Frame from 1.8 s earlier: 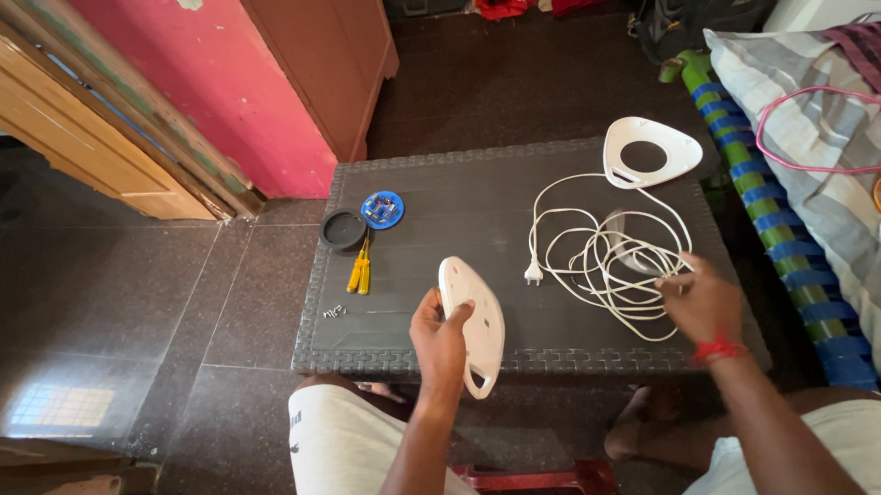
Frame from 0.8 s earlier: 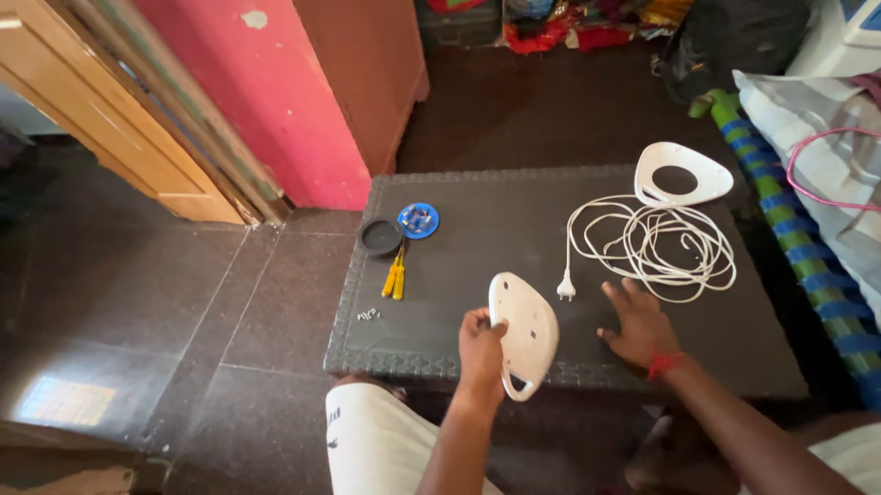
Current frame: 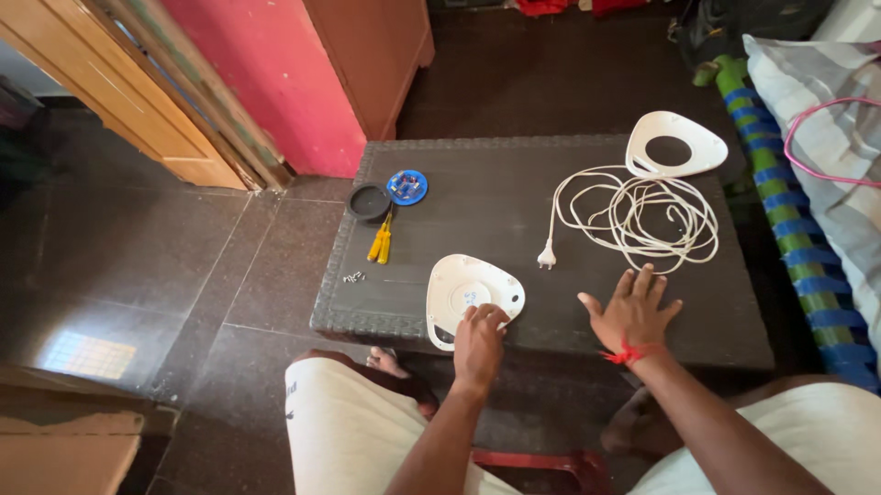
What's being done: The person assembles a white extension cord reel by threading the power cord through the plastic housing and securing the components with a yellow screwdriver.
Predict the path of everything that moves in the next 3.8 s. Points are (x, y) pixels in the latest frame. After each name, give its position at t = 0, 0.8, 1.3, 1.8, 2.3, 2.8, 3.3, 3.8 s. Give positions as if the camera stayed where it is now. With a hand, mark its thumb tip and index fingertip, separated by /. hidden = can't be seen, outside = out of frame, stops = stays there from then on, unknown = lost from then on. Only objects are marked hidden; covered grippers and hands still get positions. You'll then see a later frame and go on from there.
white plastic housing base: (472, 298) (498, 296) (498, 299) (497, 301) (501, 308) (500, 300) (544, 300) (571, 277)
white housing cover with round hole: (673, 147) (673, 147) (673, 147) (673, 147) (650, 152) (614, 144) (492, 215) (506, 204)
white power cord: (640, 219) (640, 219) (636, 221) (616, 228) (640, 228) stops
left hand: (500, 330)/(506, 322) (477, 334)/(480, 330) (474, 311)/(459, 281) (472, 302)/(459, 272) (461, 286)/(450, 262) (453, 285)/(444, 254) (486, 288)/(476, 256) (473, 272)/(478, 262)
right hand: (582, 292)/(633, 266) (567, 285)/(556, 264) (548, 277)/(558, 253) (626, 199)/(624, 191) (625, 193)/(633, 179) (604, 182)/(609, 165) (505, 255)/(500, 239) (422, 211)/(421, 191)

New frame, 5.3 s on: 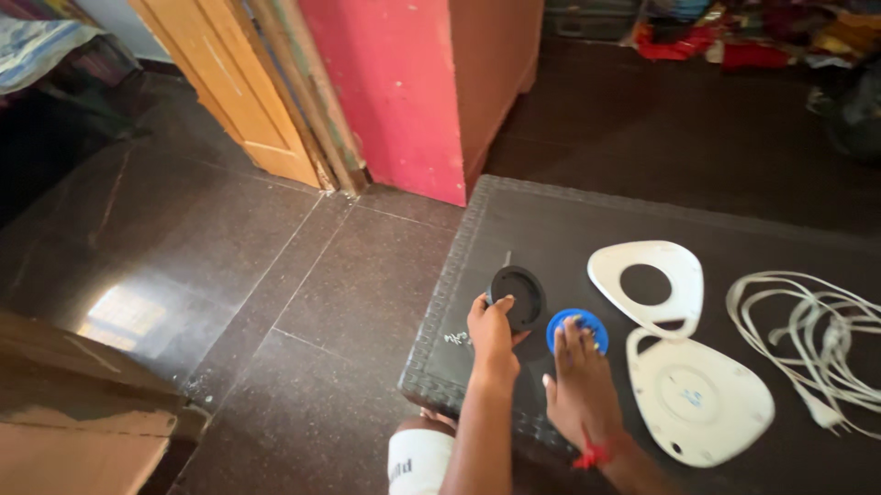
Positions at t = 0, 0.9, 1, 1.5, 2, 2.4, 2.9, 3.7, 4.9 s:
black round spool: (516, 297) (642, 479) (644, 476) (735, 493) outside outside (742, 475) (720, 467) (759, 483)
blue socket disc: (577, 331) (667, 426) (664, 423) (652, 425) (652, 425) (645, 434) (656, 442) (673, 437) (701, 462)
left hand: (509, 298)/(503, 291) (620, 465)/(609, 453) (622, 461)/(613, 455) (710, 486)/(687, 462) (635, 449)/(577, 367) (660, 477)/(602, 378) (655, 474)/(607, 381) (649, 458)/(637, 410) (672, 435)/(704, 438)
right hand: (548, 380)/(561, 327) outside/(675, 462) outside/(690, 485) outside/(750, 424) outside/(791, 463) outside/(765, 452) (775, 466)/(722, 456) (712, 494)/(720, 426) outside/(788, 440)

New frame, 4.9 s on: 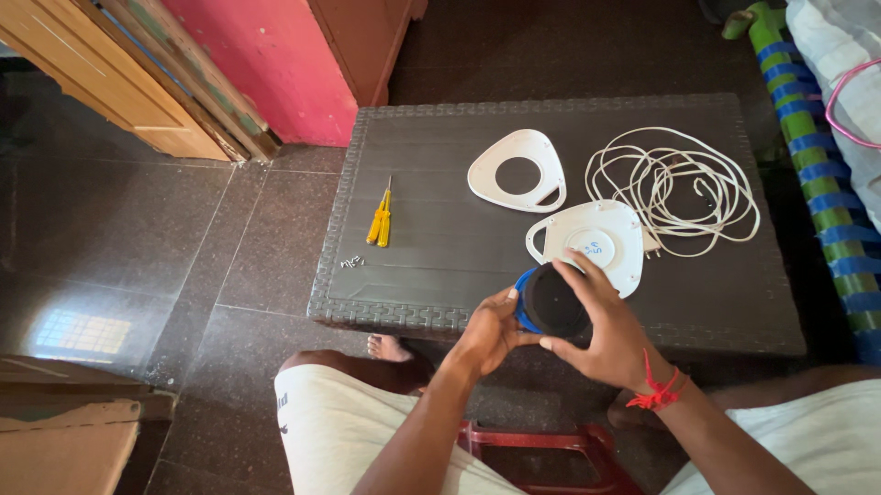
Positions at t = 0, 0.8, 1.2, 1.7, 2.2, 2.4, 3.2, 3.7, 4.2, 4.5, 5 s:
black round spool: (557, 300) (569, 291) (569, 298) (567, 305) (560, 306) (560, 310) (551, 323) (549, 324) (549, 314) (552, 316) (535, 316)
left hand: (514, 288)/(542, 285) (524, 286)/(550, 273) (514, 279)/(554, 280) (514, 280)/(558, 283) (518, 286)/(558, 287) (520, 287)/(563, 294) (521, 285)/(560, 293) (517, 288)/(555, 293) (541, 302)/(546, 288) (550, 304)/(546, 296) (528, 309)/(511, 298)
right hand: (546, 342)/(558, 259) (558, 326)/(579, 248) (561, 337)/(571, 253) (559, 347)/(564, 262) (558, 349)/(560, 264) (556, 356)/(558, 267) (540, 365)/(545, 269) (537, 365)/(541, 275) (538, 353)/(554, 270) (566, 321)/(566, 301) (546, 311)/(555, 295)

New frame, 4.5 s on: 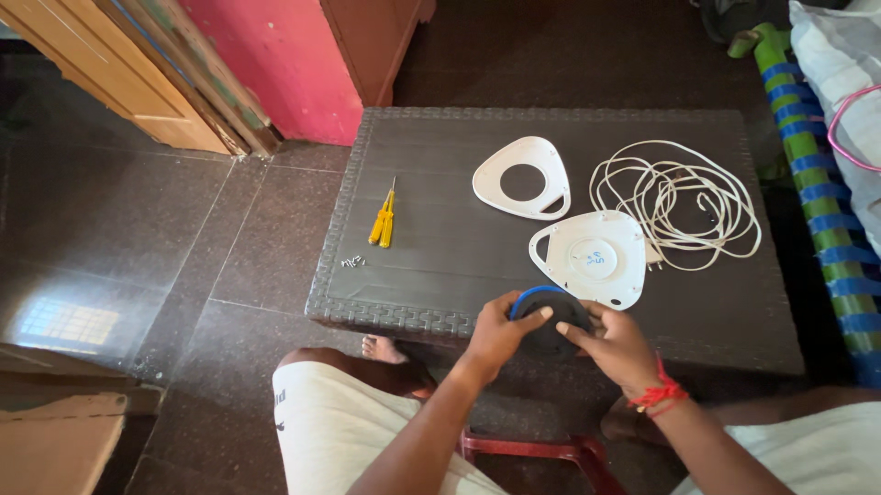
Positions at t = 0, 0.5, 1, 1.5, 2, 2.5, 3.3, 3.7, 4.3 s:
black round spool: (549, 323) (532, 323) (512, 303) (509, 273) (509, 273) (509, 273) (509, 273) (520, 283) (533, 303)
blue socket disc: (533, 296) (524, 293) (515, 291) (507, 289) (507, 289) (507, 289) (507, 289) (526, 309) (506, 283)
small metal screw: hidden hidden hidden hidden hidden (371, 251) (507, 298) (600, 312) (576, 320)
left hand: (548, 311)/(544, 303) (526, 315)/(509, 304) (502, 301)/(479, 291) (487, 273)/(458, 261) (338, 275)/(332, 273) (364, 275)/(346, 270) (456, 269)/(451, 276) (520, 298)/(489, 280) (513, 306)/(499, 278)
right hand: (563, 328)/(563, 309) (544, 318)/(552, 302) (535, 325)/(551, 280) (542, 329)/(524, 280) (407, 277)/(392, 265) (372, 258)/(376, 248) (511, 299)/(511, 297) (613, 318)/(606, 313) (582, 321)/(579, 317)

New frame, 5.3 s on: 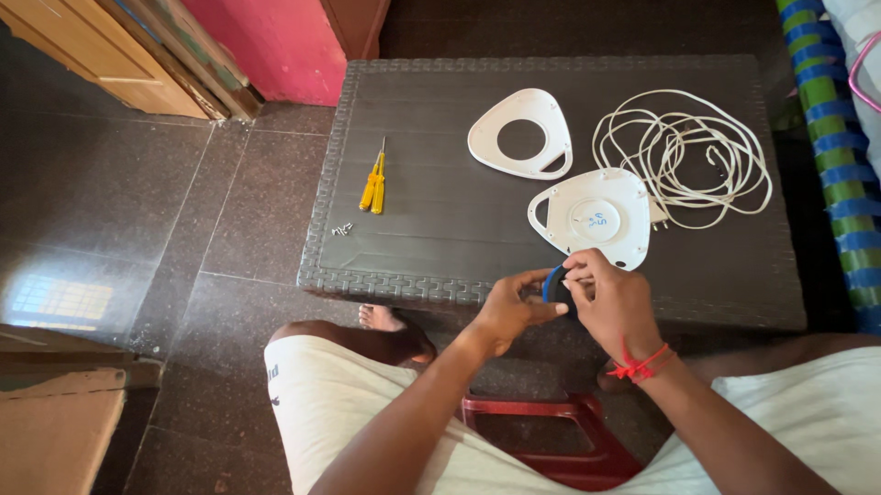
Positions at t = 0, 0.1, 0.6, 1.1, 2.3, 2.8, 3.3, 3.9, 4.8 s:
black round spool: (564, 287) (563, 288) (563, 294) (485, 256) (452, 245) (449, 240) (520, 285) (531, 296) (525, 292)
blue socket disc: (551, 283) (550, 284) (517, 284) (488, 284) (465, 265) hidden hidden hidden hidden
yellow screwdriver: (379, 187) (379, 187) (379, 187) (379, 187) (399, 161) (451, 149) (662, 264) (570, 261) (533, 260)
left hand: (562, 309)/(560, 276) (562, 309)/(559, 276) (557, 304)/(554, 277) (466, 245)/(459, 238) (418, 230)/(403, 216) (465, 241)/(425, 231) (517, 285)/(500, 254) (524, 295)/(517, 262) (523, 294)/(519, 259)
right hand: (566, 279)/(570, 263) (564, 280)/(570, 264) (567, 273)/(569, 258) (541, 273)/(537, 262) (404, 187)/(396, 181) (456, 157)/(452, 141) (666, 255)/(693, 237) (567, 266)/(573, 243) (547, 264)/(526, 233)

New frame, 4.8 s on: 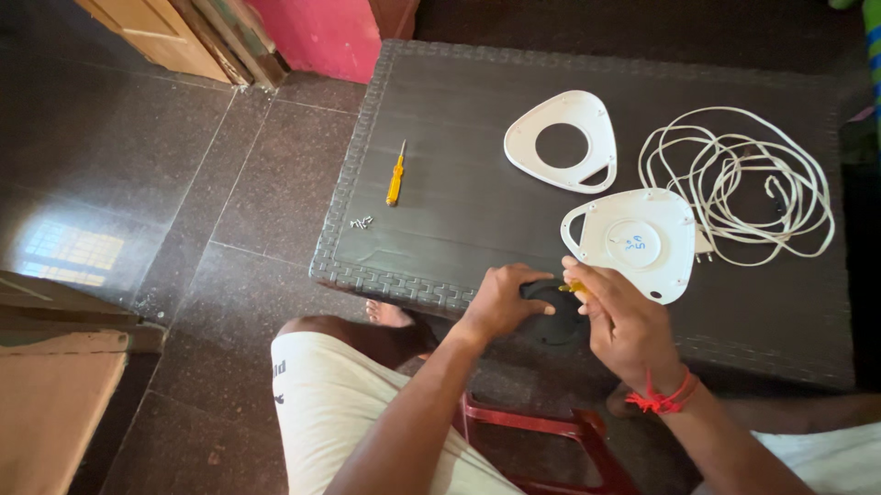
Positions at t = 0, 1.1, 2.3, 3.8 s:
right hand: (589, 290)/(571, 255) (590, 294)/(575, 255) (563, 293)/(571, 274) (593, 281)/(570, 252)

